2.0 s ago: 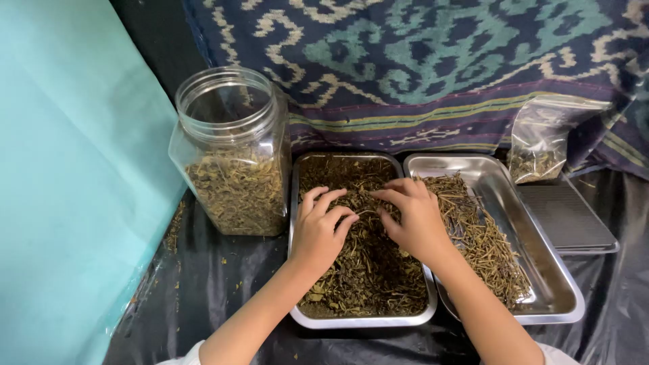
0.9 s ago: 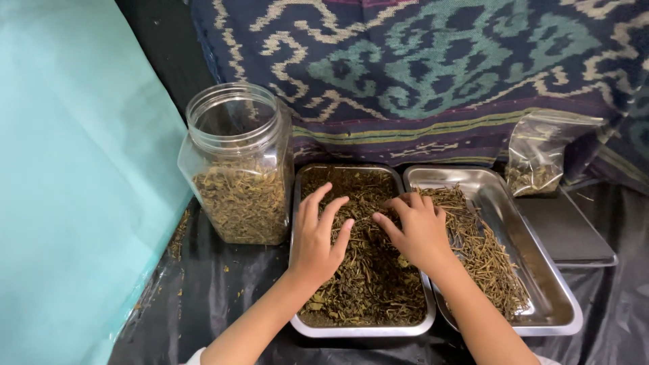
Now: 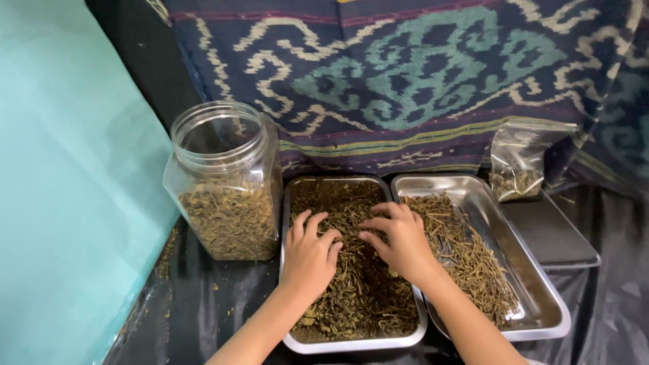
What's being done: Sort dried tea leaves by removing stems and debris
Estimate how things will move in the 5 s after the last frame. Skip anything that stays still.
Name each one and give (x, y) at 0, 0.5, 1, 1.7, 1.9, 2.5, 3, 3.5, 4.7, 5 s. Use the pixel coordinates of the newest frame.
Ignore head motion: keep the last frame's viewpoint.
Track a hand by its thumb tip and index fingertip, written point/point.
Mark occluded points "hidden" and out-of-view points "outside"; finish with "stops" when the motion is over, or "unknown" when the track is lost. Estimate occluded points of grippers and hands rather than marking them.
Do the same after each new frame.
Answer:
thin brown tea stem: hidden (354, 233) (354, 234) (400, 215) hidden hidden hidden hidden hidden hidden
right hand: (362, 236)/(361, 227) (363, 238)/(362, 231) (362, 235)/(359, 229) (405, 220)/(407, 215) (433, 226)/(437, 219) (410, 248)/(409, 243) (420, 240)/(417, 235) (418, 252)/(426, 250) (413, 251)/(411, 211) (375, 262)/(368, 238)

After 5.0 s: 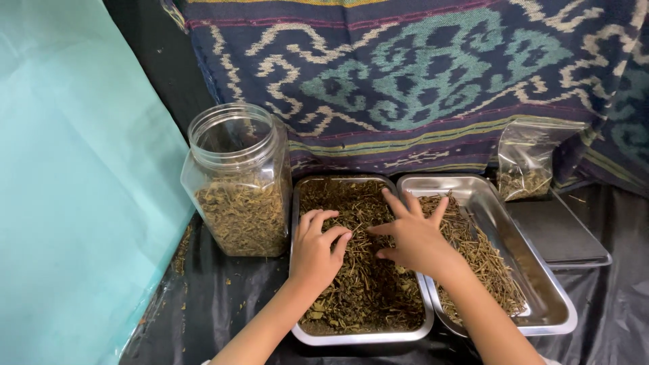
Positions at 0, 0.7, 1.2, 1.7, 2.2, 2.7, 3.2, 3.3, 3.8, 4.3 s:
left hand: (348, 233)/(347, 235) (351, 245)/(349, 243) (351, 233)/(351, 236) (349, 232)/(351, 234) (352, 233)/(352, 235) (353, 239)/(353, 238) (348, 231)/(350, 232) (348, 231)/(350, 233) (348, 234)/(350, 236) (356, 250)/(357, 245)
right hand: (381, 257)/(375, 235) (372, 237)/(372, 235) (375, 225)/(377, 228) (371, 230)/(370, 231) (363, 232)/(364, 232) (438, 222)/(440, 219) (380, 251)/(381, 241) (379, 245)/(383, 243) (378, 221)/(380, 227) (381, 222)/(391, 226)

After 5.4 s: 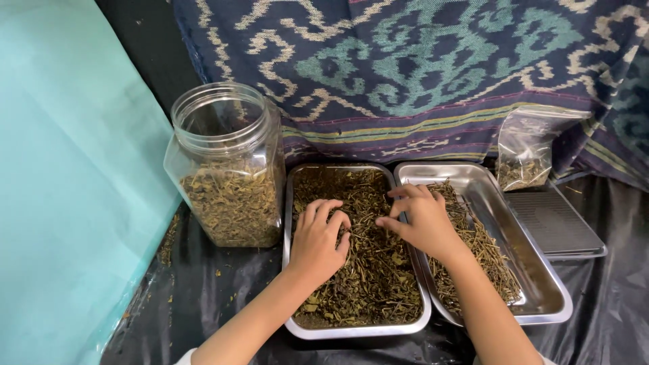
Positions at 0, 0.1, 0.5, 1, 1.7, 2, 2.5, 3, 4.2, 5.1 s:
short dried tea stem: hidden hidden hidden hidden (361, 225) (370, 213) (387, 204) hidden hidden hidden
right hand: (381, 221)/(389, 226) (380, 216)/(390, 222) (385, 207)/(390, 208) (425, 208)/(428, 208) (371, 227)/(370, 224) (374, 216)/(376, 215) (388, 204)/(395, 210) (398, 211)/(399, 205) (373, 222)/(374, 221) (367, 233)/(363, 220)

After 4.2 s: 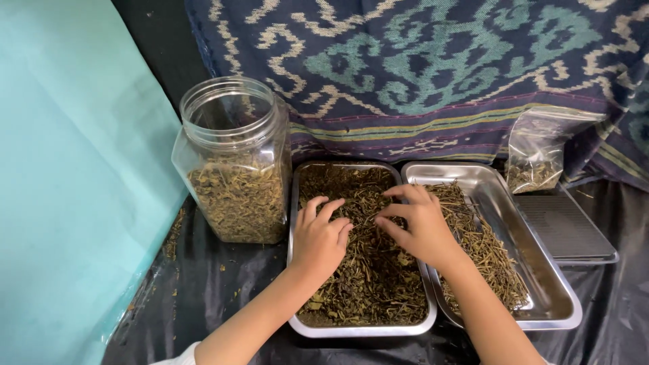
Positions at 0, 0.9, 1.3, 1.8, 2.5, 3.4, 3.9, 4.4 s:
short dried tea stem: hidden hidden (366, 226) (393, 206) hidden hidden hidden hidden
short dried tea stem: hidden hidden hidden hidden hidden (377, 211) (389, 203) hidden
right hand: (380, 222)/(380, 220) (373, 232)/(370, 219) (374, 226)/(374, 227) (398, 209)/(400, 212) (380, 225)/(368, 209) (380, 214)/(379, 210) (393, 204)/(390, 209) (429, 217)/(437, 207)

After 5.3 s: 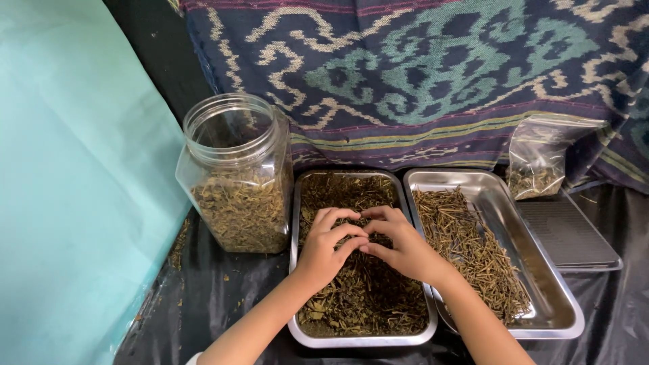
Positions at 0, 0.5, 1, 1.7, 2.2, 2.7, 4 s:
left hand: (366, 235)/(365, 237) (356, 227)/(362, 228) (345, 249)/(338, 231) (361, 237)/(366, 229) (357, 229)/(364, 224) (364, 237)/(363, 234) (355, 228)/(358, 219)
right hand: (364, 246)/(361, 242) (365, 238)/(365, 237) (433, 230)/(435, 219) (367, 246)/(361, 233) (375, 232)/(371, 238) (375, 228)/(370, 229) (361, 258)/(362, 253)

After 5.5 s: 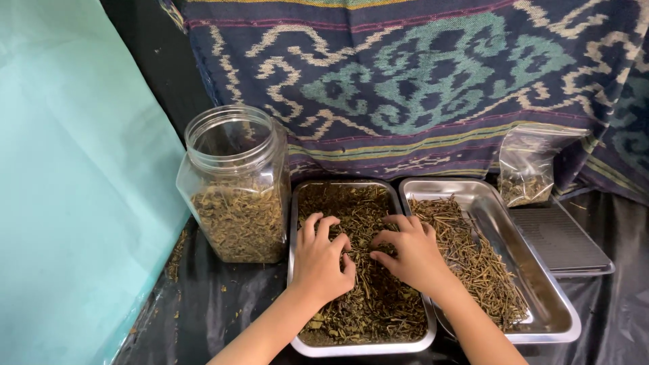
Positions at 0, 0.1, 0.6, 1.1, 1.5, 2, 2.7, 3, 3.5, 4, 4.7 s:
short dried tea stem: hidden (372, 250) (375, 243) (383, 233) hidden hidden hidden hidden hidden hidden hidden
short dried tea stem: hidden hidden hidden hidden hidden hidden (361, 249) (365, 246) (394, 226) hidden hidden
left hand: (343, 258)/(345, 253) (342, 260)/(343, 253) (340, 258)/(346, 245) (344, 251)/(346, 249) (345, 249)/(345, 249) (350, 248)/(350, 248) (356, 249)/(355, 249) (357, 248)/(357, 246) (340, 252)/(344, 247) (339, 260)/(340, 253) (346, 246)/(346, 249)
right hand: (374, 254)/(376, 248) (378, 252)/(376, 248) (377, 245)/(379, 246) (384, 234)/(389, 236) (422, 227)/(431, 227) (363, 258)/(360, 232) (366, 252)/(372, 249) (371, 249)/(375, 247) (397, 230)/(398, 230) (407, 236)/(420, 230) (376, 251)/(380, 250)

